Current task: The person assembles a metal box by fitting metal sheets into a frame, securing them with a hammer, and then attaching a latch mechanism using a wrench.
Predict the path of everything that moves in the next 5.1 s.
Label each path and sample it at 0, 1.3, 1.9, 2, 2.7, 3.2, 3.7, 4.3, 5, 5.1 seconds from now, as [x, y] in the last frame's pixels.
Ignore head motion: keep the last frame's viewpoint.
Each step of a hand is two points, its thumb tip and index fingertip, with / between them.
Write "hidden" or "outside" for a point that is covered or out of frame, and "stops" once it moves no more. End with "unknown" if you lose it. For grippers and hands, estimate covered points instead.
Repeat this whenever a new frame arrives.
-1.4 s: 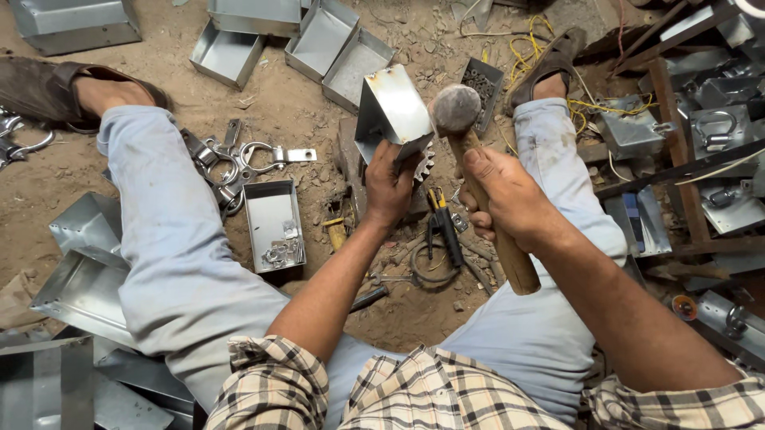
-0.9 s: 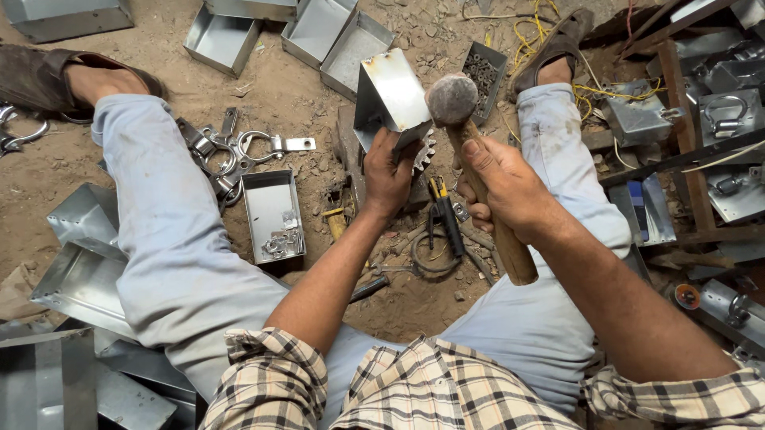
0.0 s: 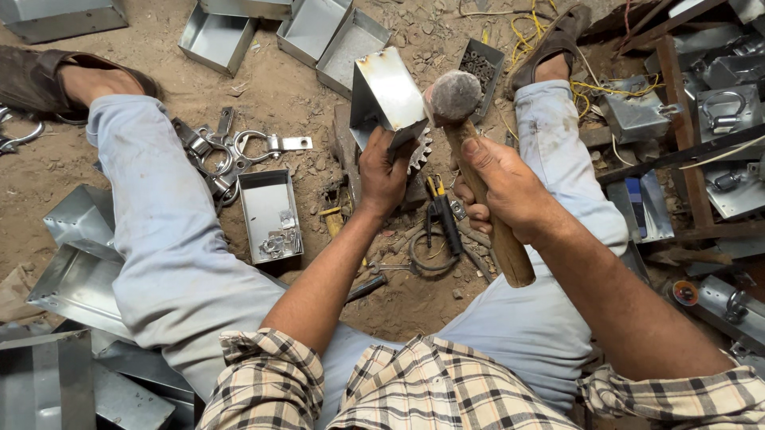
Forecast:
wooden-handled hammer: [478, 167] [470, 170] [468, 170] [474, 166] [453, 170] [457, 174] [466, 167] [480, 167] [487, 232] [487, 231]
left hand: [412, 143]/[412, 137] [409, 145]/[407, 138] [411, 145]/[409, 136] [411, 145]/[407, 136] [407, 150]/[404, 137] [410, 147]/[405, 138] [406, 146]/[405, 139] [399, 149]/[398, 139] [421, 131]/[408, 123] [417, 122]/[412, 121]
right hand: [469, 141]/[459, 165] [455, 150]/[453, 172] [450, 139]/[449, 168] [465, 143]/[460, 168] [439, 152]/[432, 174] [442, 152]/[436, 177] [453, 142]/[446, 167] [466, 148]/[458, 164] [481, 201]/[468, 221] [479, 203]/[467, 217]

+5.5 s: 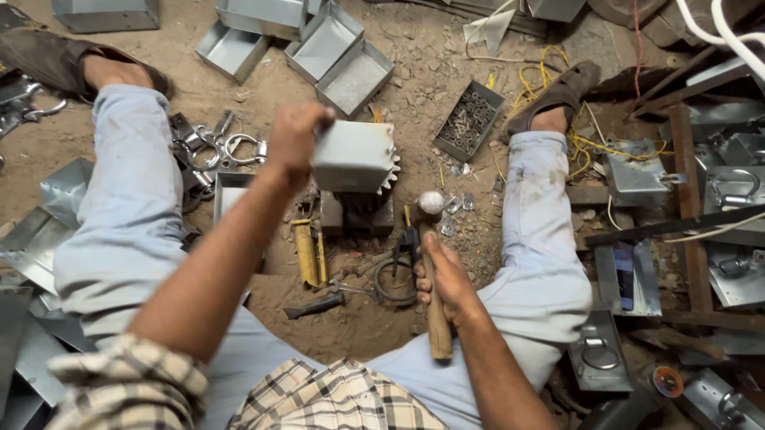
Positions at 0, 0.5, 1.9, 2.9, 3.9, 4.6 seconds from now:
open sheet-metal box: [354, 156] [353, 153] [356, 152] [336, 153] [349, 146] [359, 151]
wooden-handled hammer: [434, 265] [432, 269] [430, 182] [448, 242] [433, 244] [413, 212]
left hand: [328, 110]/[332, 124] [367, 100]/[353, 115] [370, 84]/[365, 97] [403, 143]/[353, 145] [349, 99]/[336, 105] [389, 114]/[369, 123]
right hand: [431, 234]/[420, 252] [432, 235]/[420, 254] [435, 152]/[416, 178] [453, 209]/[438, 231] [443, 213]/[427, 235] [415, 194]/[401, 211]

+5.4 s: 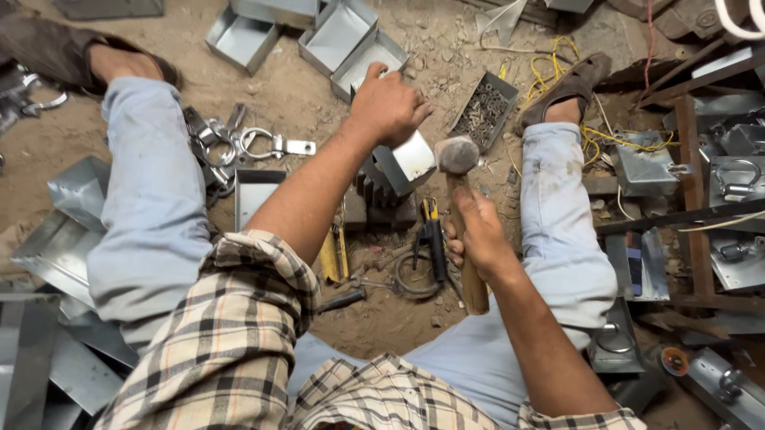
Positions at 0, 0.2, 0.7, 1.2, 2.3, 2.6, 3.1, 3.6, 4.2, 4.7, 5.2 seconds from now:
open sheet-metal box: [398, 143] [396, 146] [395, 145] [396, 142] [383, 144] [388, 145] [378, 140] [377, 130] [379, 141] stops
wooden-handled hammer: [465, 217] [462, 218] [467, 217] [468, 210] [462, 222] [459, 225] [473, 237] [474, 235] [462, 234] [463, 206] [458, 209]
left hand: [432, 107]/[403, 127] [431, 109]/[410, 121] [428, 108]/[407, 119] [425, 105]/[406, 119] [405, 95]/[383, 121] [406, 99]/[384, 118] [414, 152]/[409, 128] [408, 106]/[378, 50] [409, 113]/[398, 119] [406, 102]/[397, 110] [410, 106]/[397, 116]
right hand: [460, 190]/[450, 205] [457, 190]/[448, 205] [463, 193]/[450, 211] [471, 182]/[452, 203] [468, 200]/[451, 218] [461, 208]/[446, 223] [484, 208]/[464, 229] [486, 204]/[464, 224] [470, 205]/[449, 227] [473, 188]/[445, 207] [464, 185]/[444, 203]

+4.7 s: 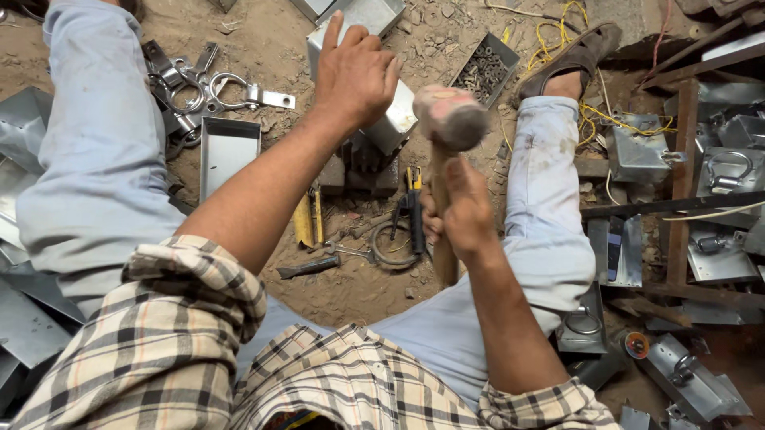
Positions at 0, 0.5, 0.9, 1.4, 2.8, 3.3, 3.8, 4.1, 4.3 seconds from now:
open sheet-metal box: [366, 96] [370, 97] [371, 97] [370, 92] [345, 87] [385, 78] [387, 88] [385, 87] [391, 82]
wooden-handled hammer: [447, 179] [442, 183] [447, 174] [445, 179] [446, 191] [460, 188] [423, 138] [420, 134] [413, 141]
left hand: [397, 60]/[388, 68] [402, 64]/[387, 75] [402, 66]/[388, 75] [404, 66]/[388, 73] [410, 88]/[371, 106] [316, 38]/[357, 60] [330, 44]/[362, 85] [333, 44]/[363, 84] [333, 44]/[369, 87]
right hand: [460, 160]/[428, 179] [451, 156]/[429, 175] [451, 146]/[434, 167] [454, 147]/[431, 166] [454, 156]/[437, 176] [484, 163]/[452, 179] [441, 122]/[408, 151] [439, 105]/[408, 146] [429, 113]/[402, 153]

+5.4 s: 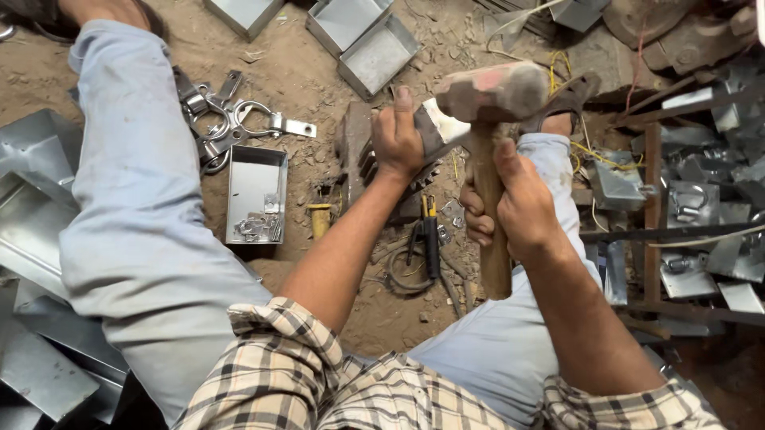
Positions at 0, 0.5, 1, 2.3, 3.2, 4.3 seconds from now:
open sheet-metal box: [445, 129] [455, 128] [460, 127] [432, 148] [414, 144] [369, 212]
wooden-handled hammer: [490, 165] [489, 158] [483, 153] [541, 169] [479, 233] [477, 248]
left hand: [400, 91]/[418, 123] [410, 94]/[423, 130] [406, 99]/[423, 136] [404, 93]/[410, 125] [391, 89]/[399, 108] [320, 198]/[374, 184]
right hand: [516, 141]/[474, 175] [505, 129]/[470, 173] [490, 120]/[463, 164] [562, 142]/[516, 179] [472, 218]/[468, 228] [495, 321]/[472, 228]

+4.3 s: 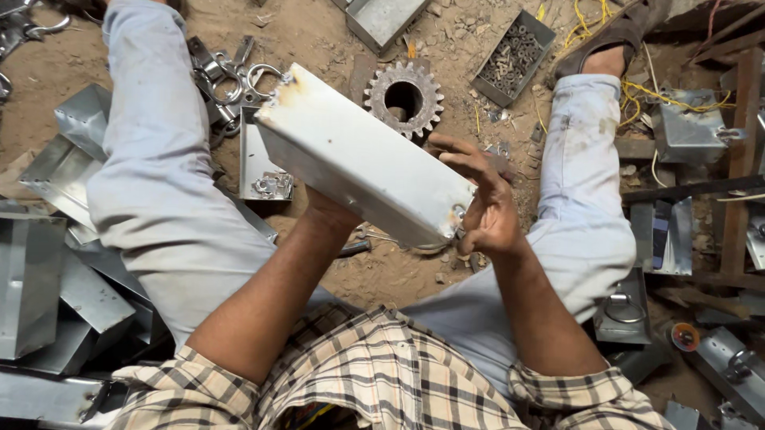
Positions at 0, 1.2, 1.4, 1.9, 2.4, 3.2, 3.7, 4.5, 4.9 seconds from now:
open sheet-metal box: [365, 158] [415, 99] [412, 93] [418, 92] stops
small steel wrench: [378, 235] [378, 235] [378, 235] [378, 235] [378, 235] [378, 235] [383, 236] [384, 216] [383, 216]
left hand: [310, 143]/[361, 127] [350, 155]/[373, 163] [368, 157]/[377, 166] [330, 129]/[342, 156] [366, 151]/[364, 185] [327, 126]/[334, 132] [340, 134]/[346, 152] [270, 79]/[271, 51] [264, 73]/[269, 61]
right hand: [454, 252]/[439, 159] [409, 177]/[418, 161] [397, 155]/[399, 147] [424, 161]/[436, 133] [361, 244]/[360, 181] [377, 221]/[375, 199] [394, 229]/[394, 228] [395, 229]/[396, 230] [396, 223]/[399, 222]

